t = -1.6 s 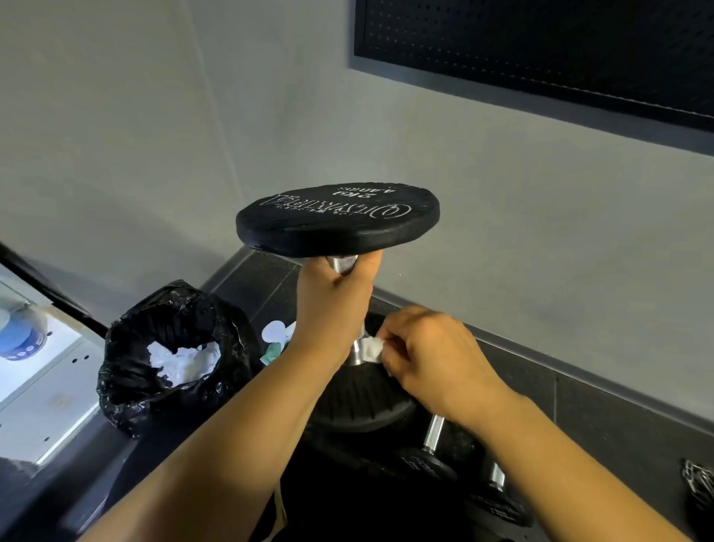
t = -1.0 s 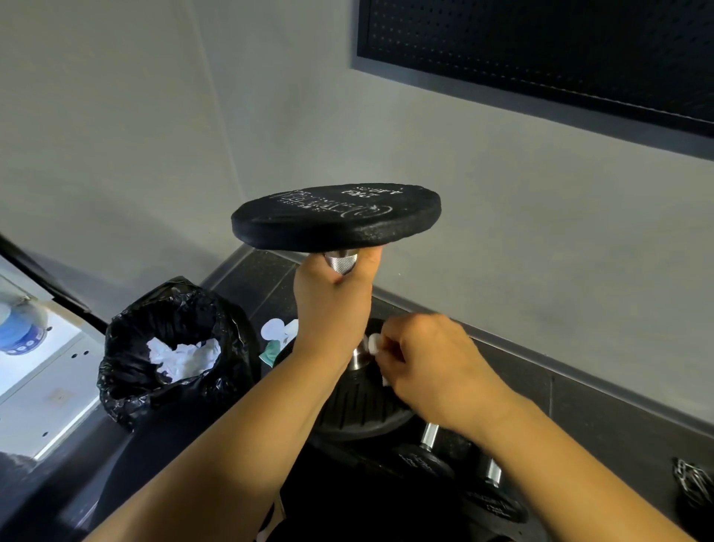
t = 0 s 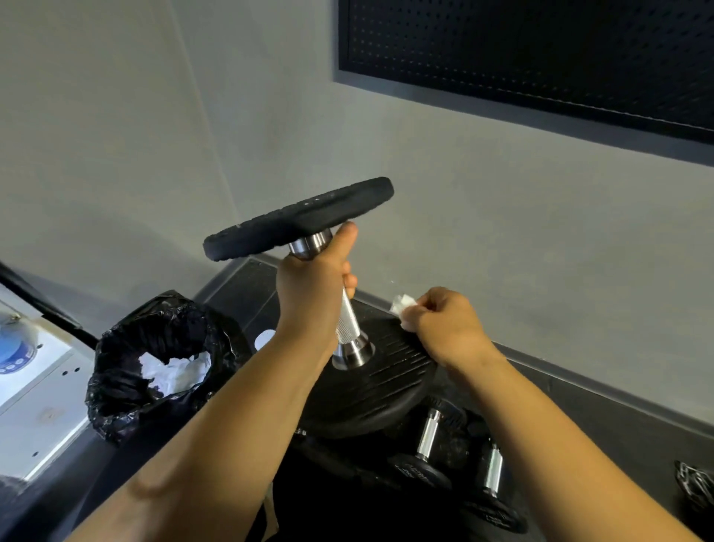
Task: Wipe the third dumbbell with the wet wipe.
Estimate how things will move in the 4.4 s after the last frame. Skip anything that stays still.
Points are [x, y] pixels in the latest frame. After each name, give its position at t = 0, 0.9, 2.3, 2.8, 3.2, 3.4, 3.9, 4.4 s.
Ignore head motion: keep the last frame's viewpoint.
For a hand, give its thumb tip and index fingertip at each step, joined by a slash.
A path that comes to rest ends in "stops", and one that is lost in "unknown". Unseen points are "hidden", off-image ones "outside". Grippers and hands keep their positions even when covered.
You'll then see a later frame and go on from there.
black dumbbell with chrome handle: [335, 300] [343, 318] [332, 311] [304, 302] [281, 311] [278, 313] [278, 307] [277, 313]
white wet wipe: [403, 305] [372, 330] [370, 320] [400, 272] [408, 256] [365, 303] [368, 273] [356, 321]
left hand: [354, 227]/[343, 253] [369, 259]/[330, 274] [350, 270]/[319, 274] [292, 240]/[292, 256] [261, 249]/[256, 289] [259, 254]/[252, 296] [264, 260]/[254, 292] [262, 279]/[264, 292]
right hand: [404, 312]/[408, 316] [374, 325]/[377, 329] [365, 323]/[373, 328] [403, 277]/[409, 281] [410, 246]/[408, 259] [373, 294]/[350, 294] [375, 280]/[357, 279] [356, 320]/[339, 315]

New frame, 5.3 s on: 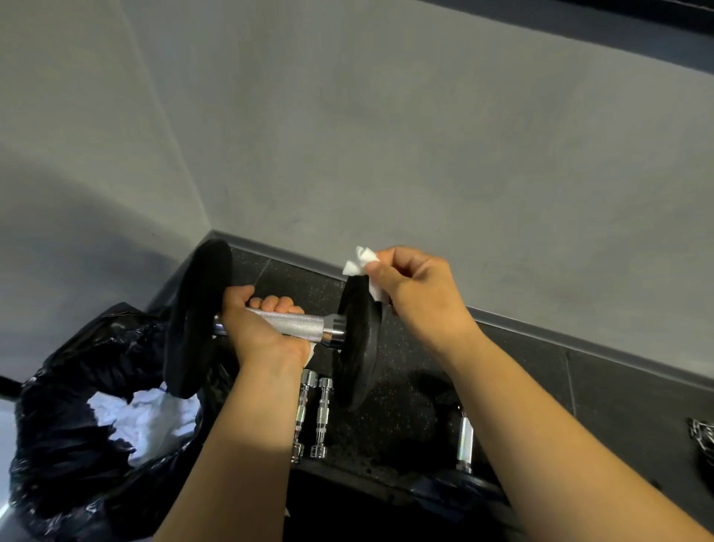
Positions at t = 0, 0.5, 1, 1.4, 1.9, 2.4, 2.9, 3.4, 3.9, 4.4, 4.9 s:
black dumbbell with chrome handle: [281, 325] [280, 331] [269, 324] [271, 327] [271, 332] [288, 328] [279, 320] [273, 320] [267, 319] [292, 319] [340, 337]
white wet wipe: [365, 268] [349, 322] [355, 369] [375, 351] [316, 319] [386, 300] [371, 257] [376, 320] [348, 317] [408, 273] [341, 249]
left hand: [258, 283]/[253, 317] [258, 292]/[253, 321] [256, 300]/[263, 299] [252, 302]/[276, 298] [269, 306]/[288, 302] [274, 292]/[278, 310] [279, 284]/[269, 306] [267, 287]/[262, 305] [252, 287]/[246, 313] [294, 280]/[272, 305] [358, 302]/[345, 301]
right hand: [372, 261]/[367, 280] [354, 335]/[340, 327] [357, 377]/[356, 383] [373, 357]/[370, 364] [307, 306]/[322, 331] [381, 283]/[382, 299] [373, 255]/[361, 260] [380, 325]/[374, 334] [349, 313]/[338, 314] [413, 274]/[408, 277] [345, 260]/[353, 250]

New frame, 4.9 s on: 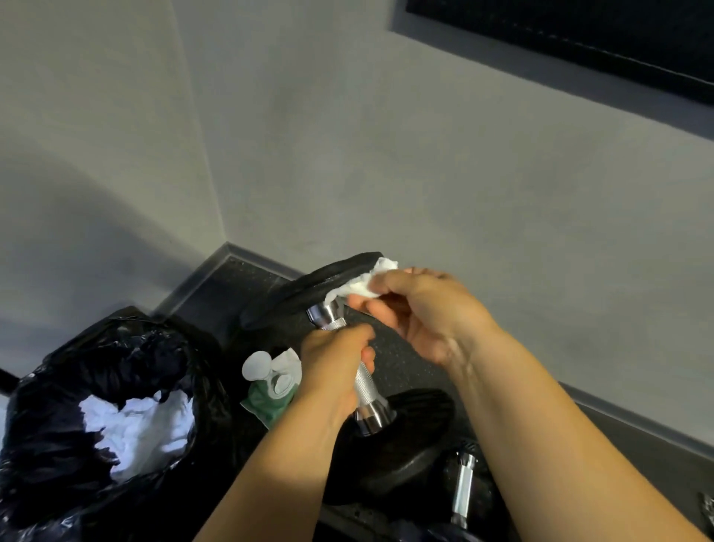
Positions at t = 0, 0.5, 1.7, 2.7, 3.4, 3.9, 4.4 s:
black dumbbell with chrome handle: [353, 369] [371, 381] [380, 393] [373, 387] [369, 383] [347, 381] [336, 380]
white wet wipe: [366, 280] [373, 302] [392, 316] [396, 309] [406, 309] [422, 303] [386, 319]
left hand: [374, 334]/[362, 332] [398, 351]/[381, 344] [412, 358]/[412, 349] [409, 351]/[400, 345] [389, 336]/[381, 347] [368, 339]/[364, 346] [358, 346]/[347, 336]
right hand: [368, 291]/[377, 283] [371, 316]/[366, 308] [390, 325]/[395, 310] [393, 315]/[389, 298] [396, 314]/[409, 290] [424, 301]/[411, 296] [390, 314]/[376, 295]

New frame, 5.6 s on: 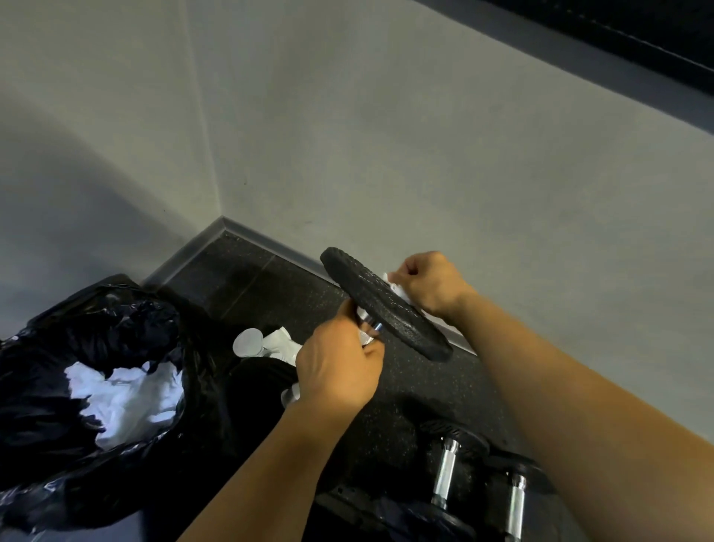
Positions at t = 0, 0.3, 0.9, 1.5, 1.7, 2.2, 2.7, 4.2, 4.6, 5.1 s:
black dumbbell with chrome handle: [332, 353] [320, 357] [328, 362] [332, 364] [332, 367] [329, 363] [326, 366] [350, 394] [381, 426] [398, 438]
white wet wipe: [398, 291] [414, 319] [364, 281] [417, 296] [389, 307] [427, 316] [416, 319] [417, 342] [411, 434] [409, 451]
left hand: [374, 326]/[365, 309] [362, 326]/[356, 317] [377, 340]/[368, 357] [375, 341]/[368, 354] [379, 344]/[375, 352] [363, 338]/[358, 352] [363, 341]/[358, 358] [374, 366]/[375, 369] [409, 397]/[405, 397] [412, 415]/[419, 414]
right hand: [382, 272]/[393, 288] [401, 303]/[412, 318] [353, 258]/[358, 274] [412, 273]/[416, 289] [376, 290]/[387, 305] [415, 299]/[426, 313] [403, 305]/[418, 319] [424, 327]/[414, 334] [402, 398]/[397, 409] [407, 426]/[394, 418]

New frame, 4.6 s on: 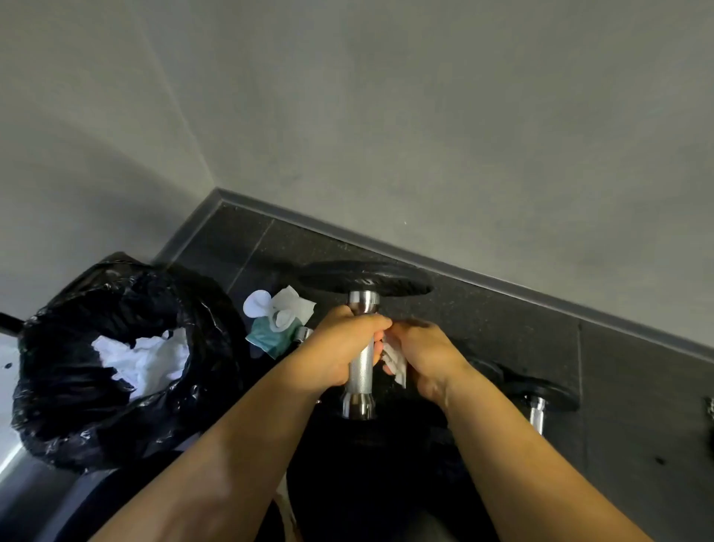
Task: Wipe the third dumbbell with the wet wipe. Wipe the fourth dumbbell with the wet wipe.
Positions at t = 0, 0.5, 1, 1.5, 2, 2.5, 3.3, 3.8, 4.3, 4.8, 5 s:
black dumbbell with chrome handle: [361, 355] [394, 370] [387, 376] [377, 378] stops
black dumbbell with chrome handle: [460, 409] [460, 409] [460, 409] [460, 409] [460, 409] [460, 409] [460, 404] [456, 404] [444, 388] [400, 342] [368, 328]
white wet wipe: [394, 360] [406, 380] [395, 384] [387, 386] [378, 386] [403, 383] [495, 403] [492, 399] [489, 389] [455, 340] [431, 319]
left hand: [389, 325]/[384, 325] [407, 348]/[412, 345] [400, 356]/[402, 357] [386, 360]/[387, 360] [380, 362]/[382, 364] [382, 359]/[373, 361] [474, 404]/[456, 402] [464, 411]/[453, 409] [451, 395]/[446, 393] [410, 349]/[416, 348] [383, 332]/[385, 328]
right hand: [384, 329]/[376, 338] [404, 358]/[388, 351] [397, 360]/[384, 359] [386, 361]/[375, 362] [377, 369]/[368, 362] [402, 377]/[397, 369] [493, 402]/[490, 398] [492, 397]/[485, 392] [485, 375]/[478, 376] [451, 346]/[439, 318] [425, 325]/[411, 305]

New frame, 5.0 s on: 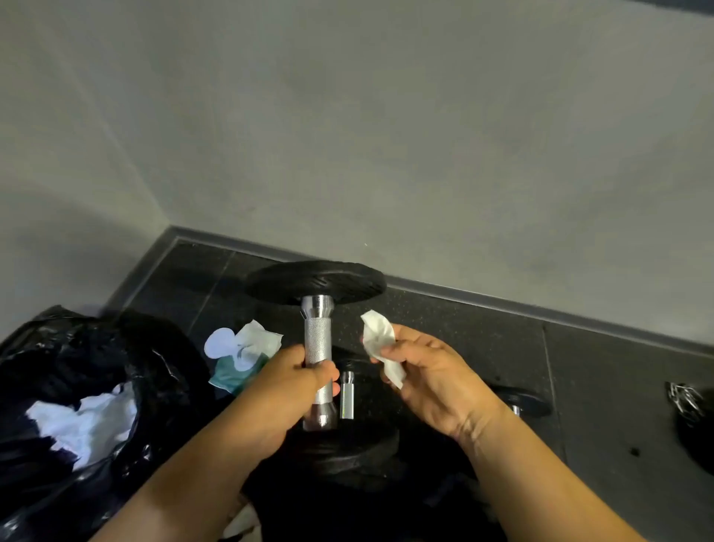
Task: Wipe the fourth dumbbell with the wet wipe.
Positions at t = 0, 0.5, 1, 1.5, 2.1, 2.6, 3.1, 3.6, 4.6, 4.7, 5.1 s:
black dumbbell with chrome handle: [319, 362] [294, 334] [291, 326] [293, 326] [287, 321] [283, 321] [276, 318] [286, 319] [301, 313] stops
white wet wipe: [382, 345] [330, 324] [316, 309] [331, 293] [293, 294] [284, 289] [293, 281] [267, 278] [288, 270] [289, 271] [282, 280]
left hand: [336, 365]/[339, 359] [305, 332]/[308, 327] [301, 326]/[306, 324] [302, 324]/[305, 321] [284, 282]/[308, 311] [277, 283]/[301, 304] [258, 279]/[281, 299] [275, 274]/[304, 300] [318, 319]/[327, 311] [319, 318]/[328, 311] [314, 319]/[319, 319]
right hand: [377, 353]/[361, 333] [323, 305]/[328, 310] [313, 318]/[310, 270] [321, 288]/[333, 253] [276, 270]/[277, 273] [279, 280]/[282, 269] [313, 260]/[313, 251] [265, 270]/[260, 295] [261, 258]/[249, 275] [262, 257]/[251, 273] [254, 261]/[266, 265]

